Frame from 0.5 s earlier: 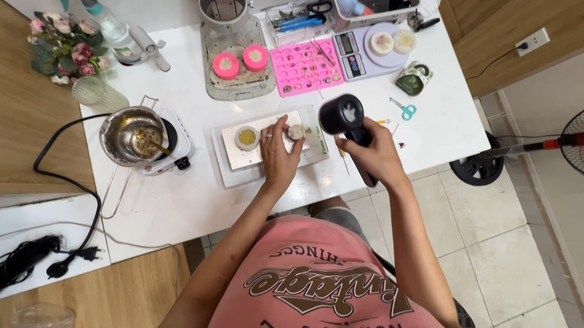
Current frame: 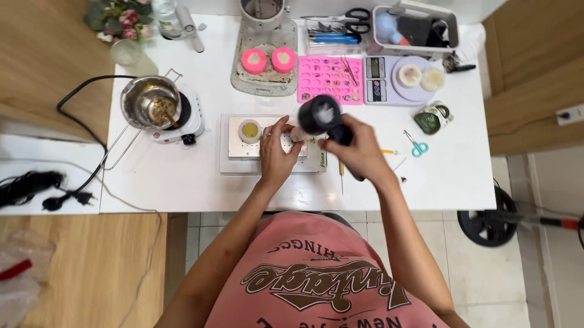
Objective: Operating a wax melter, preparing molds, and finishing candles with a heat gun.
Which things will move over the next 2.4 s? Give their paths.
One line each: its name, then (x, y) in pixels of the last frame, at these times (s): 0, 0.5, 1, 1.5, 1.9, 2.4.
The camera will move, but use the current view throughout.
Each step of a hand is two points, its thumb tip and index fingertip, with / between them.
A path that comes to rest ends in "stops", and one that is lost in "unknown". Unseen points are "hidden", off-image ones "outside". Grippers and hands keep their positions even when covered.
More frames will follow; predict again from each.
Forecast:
black heat gun: (325, 120) (333, 120) (326, 128) (340, 119) (340, 123) (349, 110)
right hand: (322, 144)/(328, 128) (335, 143)/(337, 127) (334, 150)/(334, 134) (349, 140)/(350, 126) (350, 145)/(349, 131) (355, 132)/(358, 113)

